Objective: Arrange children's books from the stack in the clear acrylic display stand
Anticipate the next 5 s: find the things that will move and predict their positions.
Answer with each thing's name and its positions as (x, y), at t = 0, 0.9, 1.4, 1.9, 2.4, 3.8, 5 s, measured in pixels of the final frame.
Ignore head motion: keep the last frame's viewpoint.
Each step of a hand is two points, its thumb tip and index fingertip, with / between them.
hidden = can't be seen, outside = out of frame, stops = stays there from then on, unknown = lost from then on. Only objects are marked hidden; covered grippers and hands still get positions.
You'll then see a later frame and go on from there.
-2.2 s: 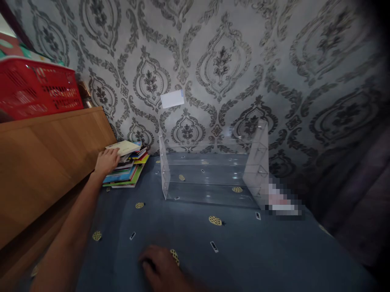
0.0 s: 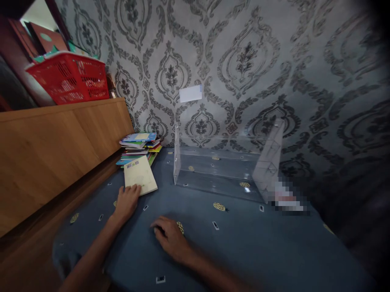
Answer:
cream and green children's book: (140, 176) (151, 197) (153, 199) (170, 211) (196, 214) (198, 214) (200, 218)
left hand: (134, 196)/(142, 188) (142, 183)/(139, 180) (143, 184)/(140, 183) (153, 188)/(148, 191) (170, 198)/(171, 196) (204, 211)/(210, 206) (207, 218)/(211, 212)
right hand: (156, 230)/(148, 229) (193, 215)/(188, 216) (196, 217)/(189, 216) (201, 216)/(193, 209) (218, 207)/(211, 201) (211, 209)/(208, 199) (214, 216)/(211, 204)

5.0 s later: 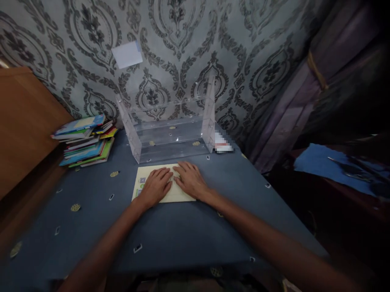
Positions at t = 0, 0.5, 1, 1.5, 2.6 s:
left hand: (171, 181)/(173, 175) (171, 213)/(171, 189) (169, 210)/(170, 192) (167, 202)/(168, 195) (164, 187)/(165, 186)
right hand: (176, 177)/(172, 169) (180, 183)/(177, 174) (179, 184)/(177, 175) (180, 178)/(178, 175) (191, 165)/(185, 173)

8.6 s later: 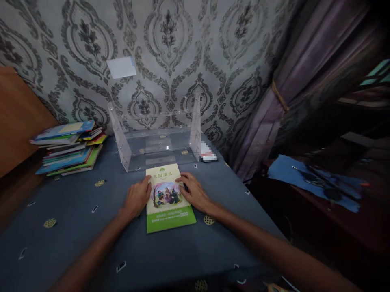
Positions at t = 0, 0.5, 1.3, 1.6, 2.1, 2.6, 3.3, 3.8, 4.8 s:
cream and green children's book: (167, 196) (188, 195) (192, 194) (189, 195) (190, 196) (190, 198) (189, 198) (188, 196) (188, 194)
left hand: (149, 183)/(150, 178) (168, 182)/(168, 176) (168, 185)/(170, 176) (168, 183)/(170, 176) (172, 177)/(175, 175) (172, 177)/(176, 172) (172, 177)/(176, 174) (174, 175)/(178, 172) (195, 179)/(201, 173)
right hand: (180, 186)/(174, 182) (194, 178)/(189, 172) (198, 181)/(192, 175) (196, 184)/(190, 177) (182, 180)/(173, 174) (177, 176)/(172, 171) (194, 172)/(188, 167) (197, 168)/(188, 163) (197, 163)/(190, 159)

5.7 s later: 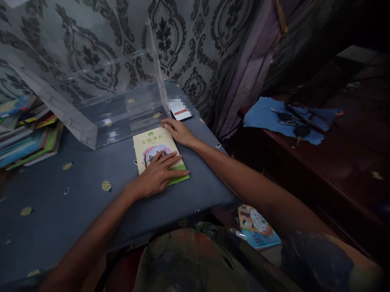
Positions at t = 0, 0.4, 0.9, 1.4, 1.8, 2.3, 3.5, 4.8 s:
cream and green children's book: (159, 157) (159, 158) (159, 157) (158, 158) (149, 164) (143, 155) (143, 149) (145, 150)
left hand: (172, 175)/(189, 172) (172, 182)/(188, 176) (170, 199)/(176, 183) (152, 204)/(159, 189) (140, 198)/(138, 187) (128, 166)/(123, 157) (168, 159)/(167, 149) (164, 153)/(164, 150)
right hand: (164, 125)/(159, 123) (163, 125)/(158, 123) (163, 128)/(158, 125) (164, 131)/(158, 127) (164, 136)/(161, 135) (170, 143)/(166, 144) (171, 132)/(165, 130) (170, 133)/(167, 139)

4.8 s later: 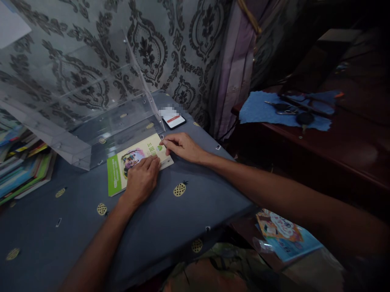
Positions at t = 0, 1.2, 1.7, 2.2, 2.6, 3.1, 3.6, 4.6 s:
cream and green children's book: (138, 164) (138, 161) (135, 165) (132, 168) (131, 170) (134, 168) (133, 168) (140, 172)
left hand: (159, 164)/(161, 161) (128, 186)/(129, 169) (113, 196)/(117, 178) (112, 194)/(117, 187) (104, 193)/(112, 184) (101, 182)/(109, 177) unknown
right hand: (163, 142)/(161, 149) (159, 163)/(161, 163) (125, 180)/(123, 184) (116, 186)/(114, 189) (118, 195)/(115, 191) (116, 192)/(118, 190) (116, 194)/(118, 192) (143, 176)/(148, 177)

